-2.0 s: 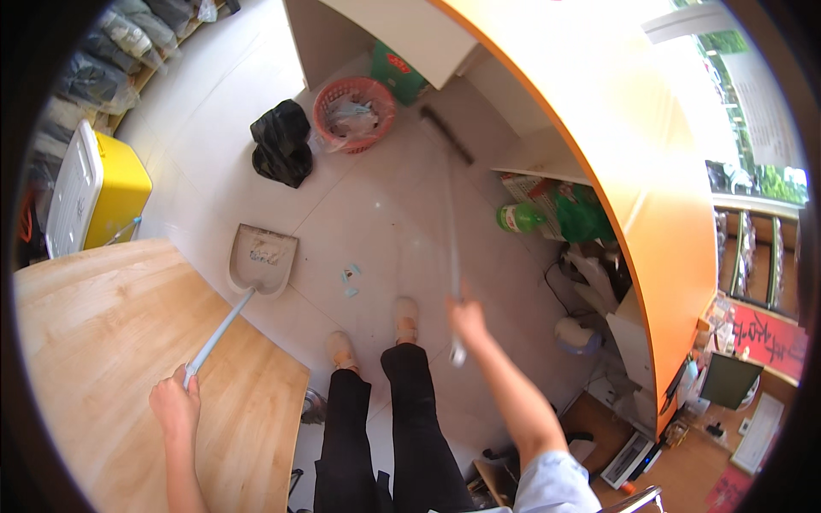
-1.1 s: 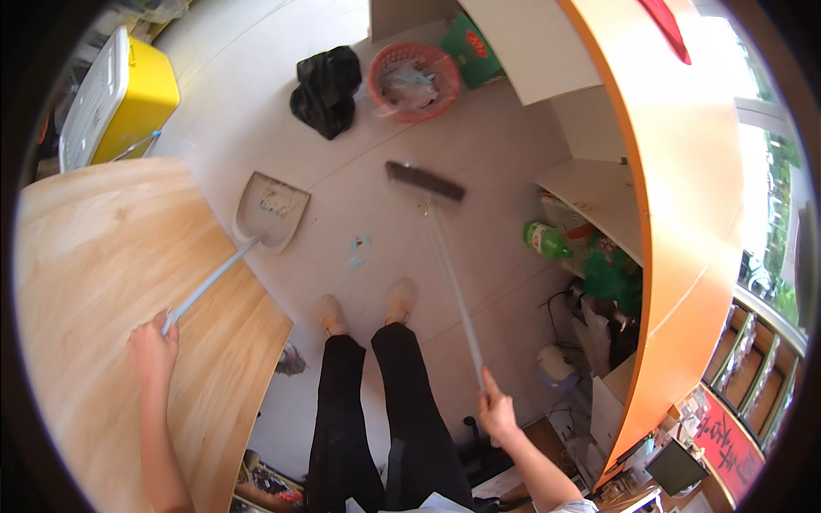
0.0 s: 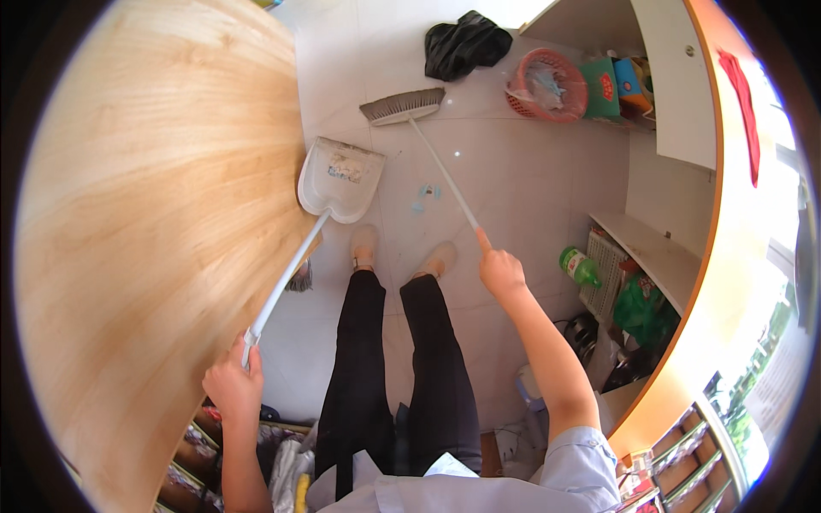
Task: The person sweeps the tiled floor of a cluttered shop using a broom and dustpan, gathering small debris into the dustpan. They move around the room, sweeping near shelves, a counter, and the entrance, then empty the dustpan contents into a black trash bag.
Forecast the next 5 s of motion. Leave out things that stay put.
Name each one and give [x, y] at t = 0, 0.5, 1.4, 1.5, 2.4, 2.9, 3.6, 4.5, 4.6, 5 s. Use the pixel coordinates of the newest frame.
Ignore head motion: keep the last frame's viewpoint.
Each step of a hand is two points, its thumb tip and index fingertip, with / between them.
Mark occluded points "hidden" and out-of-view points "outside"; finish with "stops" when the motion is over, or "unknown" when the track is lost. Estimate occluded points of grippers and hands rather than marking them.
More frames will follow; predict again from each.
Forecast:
long-handled broom with grey bristles: [404, 109] [424, 223] [352, 318] [349, 324] [341, 332] [312, 230] [323, 348] outside outside outside
long-handled white dustpan: [341, 181] [351, 251] [342, 288] [342, 288] [343, 306] [341, 314] [337, 322] [365, 148] [358, 128] [344, 84]
black plastic bag: [466, 45] [466, 45] [466, 45] [466, 45] [466, 45] [466, 45] [466, 45] [494, 15] outside outside
left hand: [251, 349]/[241, 331] [289, 419]/[280, 405] [305, 405]/[301, 394] [305, 407]/[301, 397] [307, 430]/[305, 420] [316, 441]/[308, 434] [310, 434]/[303, 430] [271, 312]/[260, 295] [257, 286]/[245, 268] [214, 178]/[208, 162]
right hand: [487, 263]/[485, 230] [524, 382]/[522, 355] [404, 431]/[408, 409] [410, 442]/[414, 418] [407, 440]/[409, 420] [402, 329]/[404, 301] [429, 444]/[427, 421] [524, 120]/[525, 103] [527, 74]/[529, 58] [483, 23]/[474, 24]

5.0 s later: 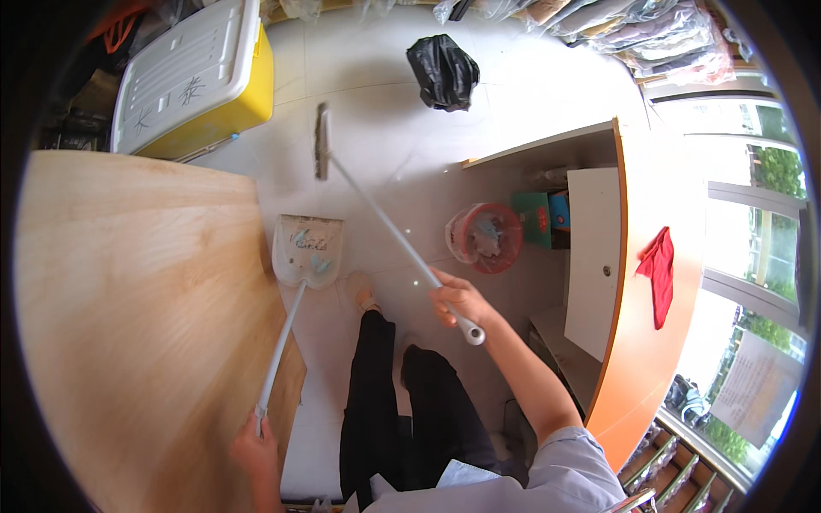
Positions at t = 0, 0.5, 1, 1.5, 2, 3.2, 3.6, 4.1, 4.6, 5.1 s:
long-handled broom with grey bristles: [322, 142] [445, 95] [396, 51] [535, 33] [515, 47] [396, 1] [377, 8] [543, 46] [499, 11] [535, 17]
long-handled white dustpan: [308, 251] [308, 216] [293, 154] [320, 127] [326, 112] [326, 112] [319, 107] [330, 81] [393, 41] [439, 28]
black plastic bag: [443, 72] [443, 72] [443, 72] [443, 72] [443, 72] [297, 46] [298, 65] stops
left hand: [265, 420]/[254, 407] [227, 328]/[219, 313] [201, 203]/[196, 193] [234, 119]/[231, 110] [376, 34]/[371, 27] [266, 80]/[260, 70] [260, 136]/[247, 154] [245, 79]/[242, 79] outside outside
right hand: [435, 294]/[426, 270] [485, 180]/[482, 174] [469, 153]/[460, 150] [522, 95]/[521, 94] [488, 102]/[480, 109] [474, 75]/[473, 77] [491, 75]/[482, 63] [621, 112]/[619, 107] [562, 75]/[559, 74] [594, 83]/[591, 83]

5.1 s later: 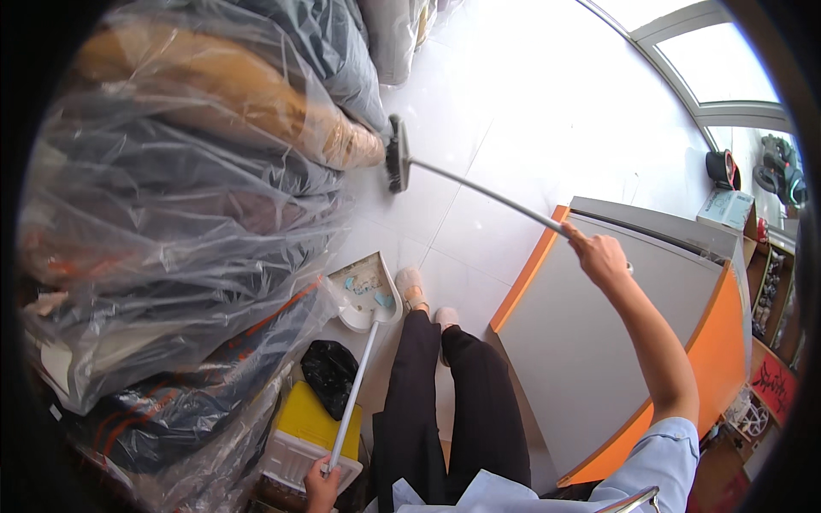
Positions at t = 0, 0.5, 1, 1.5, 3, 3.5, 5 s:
long-handled broom with grey bristles: [399, 154] [422, 86] [454, 78] [526, 96] outside [618, 15] [673, 51]
long-handled white dustpan: [364, 291] [389, 242] [406, 214] [419, 203] [491, 53] [501, 22] [555, 13]
left hand: [336, 469]/[329, 457] [323, 425]/[316, 410] [333, 421]/[323, 404] [340, 408]/[328, 389] [492, 52]/[473, 60] outside/[481, 2] outside
right hand: [572, 241]/[566, 222] [550, 167]/[546, 158] [623, 171]/[613, 155] [661, 177]/[655, 165] [584, 37]/[583, 37] [706, 94]/[704, 93] [690, 103]/[688, 110]

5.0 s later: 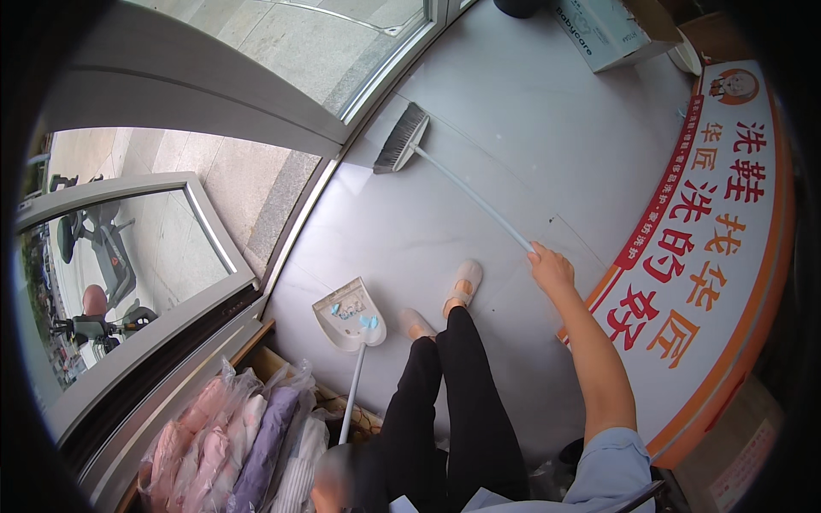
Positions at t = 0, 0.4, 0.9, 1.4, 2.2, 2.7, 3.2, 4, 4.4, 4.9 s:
long-handled broom with grey bristles: [404, 140] [533, 155] [427, 67] [475, 63] [483, 28] [526, 45] [539, 95] [500, 58] [543, 107] [583, 144]
long-handled white dustpan: [349, 315] [347, 266] [364, 219] [363, 206] [375, 195] [386, 175] [395, 183] [380, 182] [390, 178] [417, 142]
left hand: [341, 479]/[333, 468] [321, 447]/[312, 435] [292, 391]/[285, 374] [255, 332]/[254, 314] [255, 300]/[255, 286] [267, 280]/[268, 263] [265, 278]/[269, 258] [265, 279]/[264, 266] [260, 254]/[264, 241] [287, 150]/[293, 145]
right hand: [536, 257]/[537, 247] [631, 326]/[634, 316] [542, 176]/[543, 170] [612, 199]/[612, 193] [594, 129]/[593, 127] [601, 150]/[599, 142] [636, 256]/[637, 240] [601, 162]/[598, 156] [641, 253]/[640, 246] [607, 295]/[608, 288]

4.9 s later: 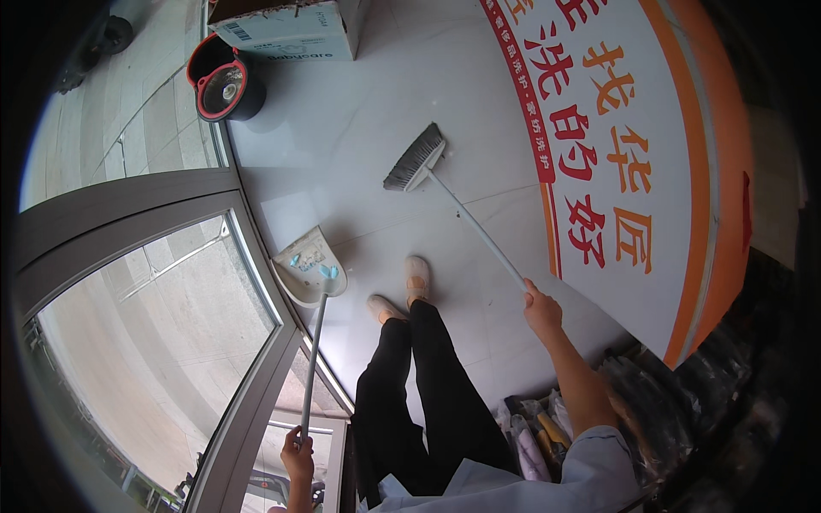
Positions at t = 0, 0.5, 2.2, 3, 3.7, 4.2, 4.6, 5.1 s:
long-handled broom with grey bristles: [417, 159] [464, 95] outside outside outside [436, 9] outside outside
long-handled white dustpan: [309, 267] [295, 212] [289, 190] stops
left hand: [309, 439]/[301, 428] [261, 359]/[253, 347] [222, 147]/[227, 146] [195, 178]/[197, 177] [202, 190]/[206, 189] [228, 92]/[233, 91] [256, 58]/[262, 57] [252, 61]/[258, 60]
right hand: [529, 296]/[529, 280] [571, 284]/[572, 267] outside [486, 27]/[493, 31] outside [478, 55]/[482, 70] outside/[450, 2] outside/[432, 6]

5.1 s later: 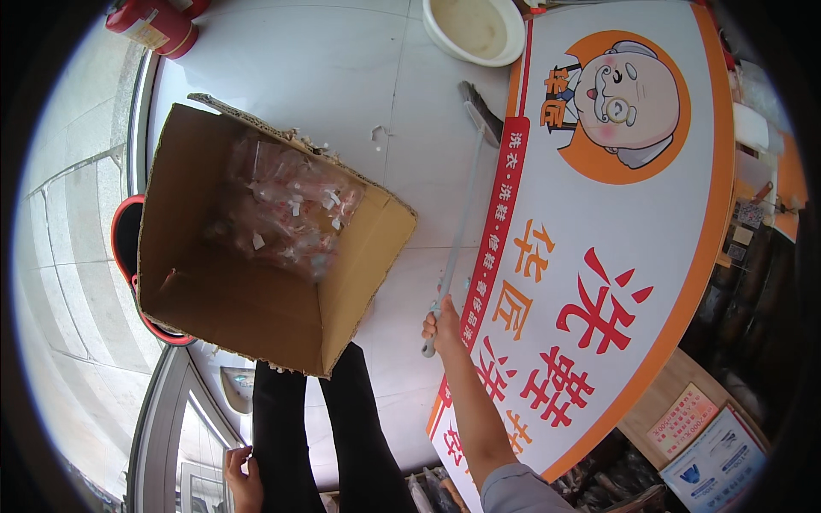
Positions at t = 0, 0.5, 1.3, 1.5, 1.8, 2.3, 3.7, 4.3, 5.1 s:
long-handled broom with grey bristles: [482, 115] [427, 259] [416, 158] [456, 242] [406, 80] outside outside [155, 111] [217, 95]
open cardboard box: [272, 236] [272, 236] [262, 224] [252, 244] [207, 285] [124, 271] [97, 340] [111, 388] [113, 414]
left hand: [250, 460]/[251, 452] [256, 421]/[240, 407] [252, 345]/[253, 335] [238, 372]/[238, 359] [215, 437]/[210, 415] [202, 469]/[195, 441] [213, 508]/[203, 482] outside outside
right hand: [447, 297]/[438, 293] [434, 474]/[424, 469] [470, 380]/[475, 361] [494, 433]/[500, 418] [489, 366]/[493, 344] [353, 95]/[361, 86] [352, 124]/[355, 109] [384, 247]/[376, 221] [505, 203]/[491, 175]

